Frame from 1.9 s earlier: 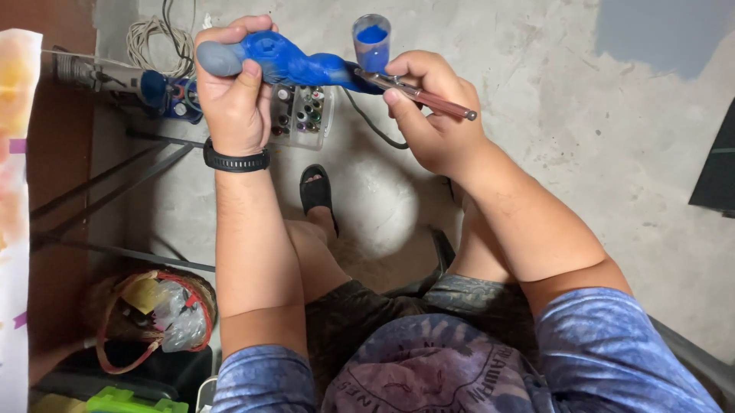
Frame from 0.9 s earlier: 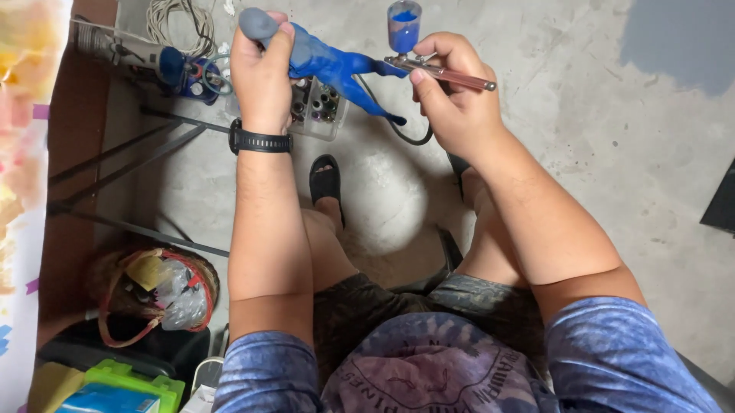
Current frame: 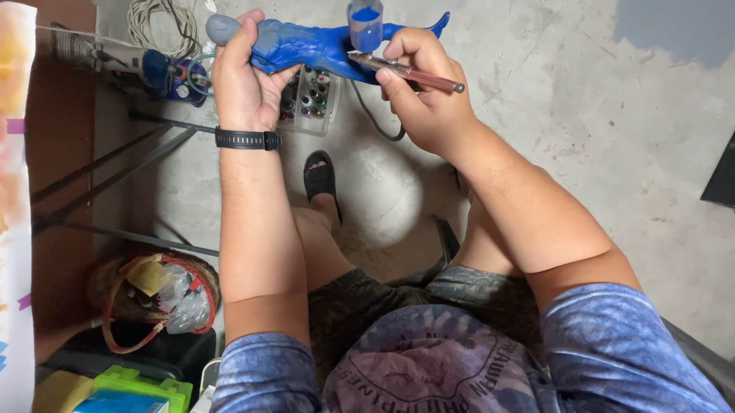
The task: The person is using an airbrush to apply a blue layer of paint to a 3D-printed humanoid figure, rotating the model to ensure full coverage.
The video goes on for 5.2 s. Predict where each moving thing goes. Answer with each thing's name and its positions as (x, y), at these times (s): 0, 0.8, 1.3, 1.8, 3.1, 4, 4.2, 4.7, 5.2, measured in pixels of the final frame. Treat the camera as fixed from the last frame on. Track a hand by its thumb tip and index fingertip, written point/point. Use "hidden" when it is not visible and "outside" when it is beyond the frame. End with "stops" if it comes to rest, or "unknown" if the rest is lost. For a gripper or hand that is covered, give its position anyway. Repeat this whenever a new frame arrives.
blue and gray humanoid figure: (322, 48) (324, 42) (321, 43) (322, 46) (333, 37) (330, 35) (332, 30) (340, 33) (333, 42)
red-handled airbrush with paint cup: (399, 70) (411, 57) (402, 66) (398, 66) (403, 58) (410, 53) (420, 46) (419, 53) (416, 51)
left hand: (248, 23)/(258, 18) (252, 21)/(262, 21) (263, 19)/(268, 15) (276, 23)/(280, 22) (255, 18)/(288, 20) (267, 23)/(290, 17) (277, 36)/(284, 22) (289, 45)/(292, 26) (289, 24)/(285, 14)
right hand: (386, 71)/(394, 58) (395, 59)/(404, 47) (388, 68)/(394, 52) (385, 68)/(391, 57) (389, 62)/(394, 49) (394, 54)/(397, 32) (405, 50)/(406, 28) (402, 54)/(409, 37) (402, 53)/(401, 33)

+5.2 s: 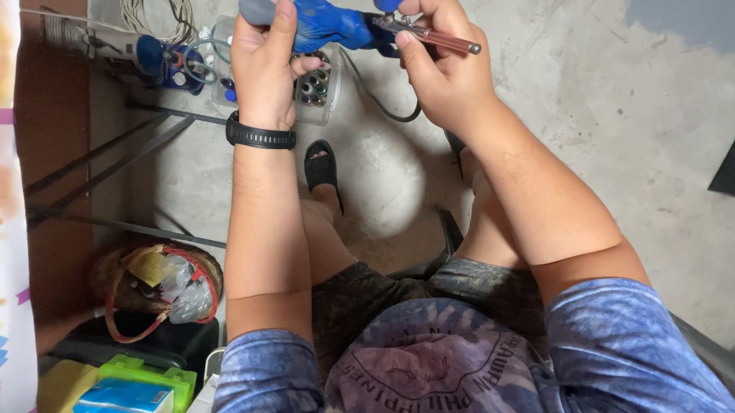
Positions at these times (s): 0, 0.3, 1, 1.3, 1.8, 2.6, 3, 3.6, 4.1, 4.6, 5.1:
blue and gray humanoid figure: (332, 24) (328, 29) (327, 33) (325, 37) (319, 39) (317, 39) (318, 22) (314, 17) (311, 20) (307, 19) outside
red-handled airbrush with paint cup: (420, 33) (408, 41) (404, 47) (415, 42) (393, 57) (378, 75) (412, 37) (398, 60) (393, 61) (390, 58) (432, 27)
left hand: (285, 5)/outside (284, 3)/outside (275, 2)/(279, 7) outside/(267, 26) outside/(253, 44) outside/(262, 30) (256, 2)/(265, 30) (260, 8)/(288, 7) (258, 10)/(287, 8) (251, 9)/(285, 9) (277, 8)/(275, 8)
right hand: (405, 36)/(404, 14) (395, 46)/(400, 34) (390, 53)/(395, 43) (399, 45)/(399, 21) (380, 61)/(384, 48) (367, 75)/(373, 64) (401, 43)/(407, 13) (386, 57)/(388, 42) (380, 58)/(386, 49) (378, 57)/(385, 43) (418, 27)/(431, 2)

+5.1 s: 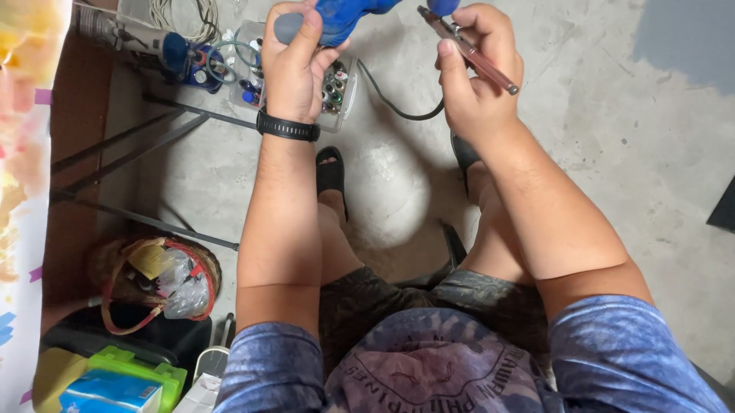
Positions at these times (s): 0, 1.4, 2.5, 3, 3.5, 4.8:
blue and gray humanoid figure: (351, 8) (374, 8) (384, 7) (386, 8) outside (371, 3)
red-handled airbrush with paint cup: (461, 44) (481, 35) (466, 48) (466, 45) (479, 39) (453, 52)
left hand: (313, 15)/(309, 16) (349, 55)/(342, 42) (354, 47)/(372, 61) (348, 49)/(374, 64) (348, 42)/(338, 29) (351, 41)/(334, 21)
right hand: (448, 43)/(461, 21) (464, 32)/(479, 13) (453, 46)/(465, 37) (451, 43)/(464, 33) (461, 37)/(475, 12) (440, 49)/(453, 34)

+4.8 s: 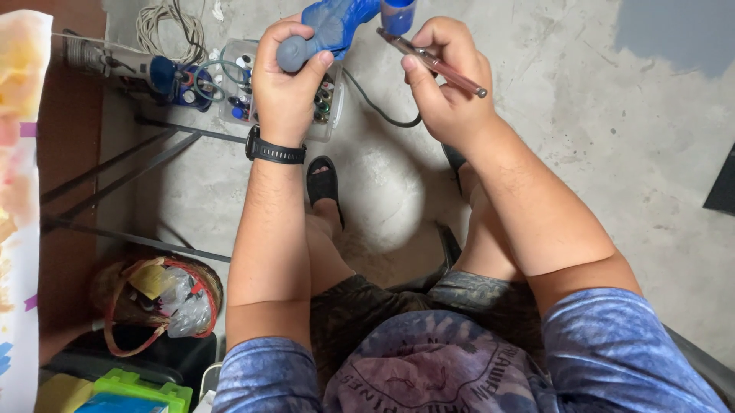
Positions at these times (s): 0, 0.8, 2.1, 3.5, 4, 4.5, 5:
red-handled airbrush with paint cup: (426, 59) (424, 59) (432, 54) (431, 56) (448, 43) stops
left hand: (328, 53)/(309, 36) (328, 53)/(309, 35) (329, 58)/(314, 44) (331, 61)/(317, 45) (331, 59)/(325, 51) (336, 60)/(332, 56) (334, 60)/(338, 60)
right hand: (413, 56)/(424, 41) (411, 57)/(421, 45) (415, 53)/(426, 39) (414, 54)/(425, 43) (430, 43)/(439, 21) (433, 38)/(445, 29) (431, 42)/(444, 33)

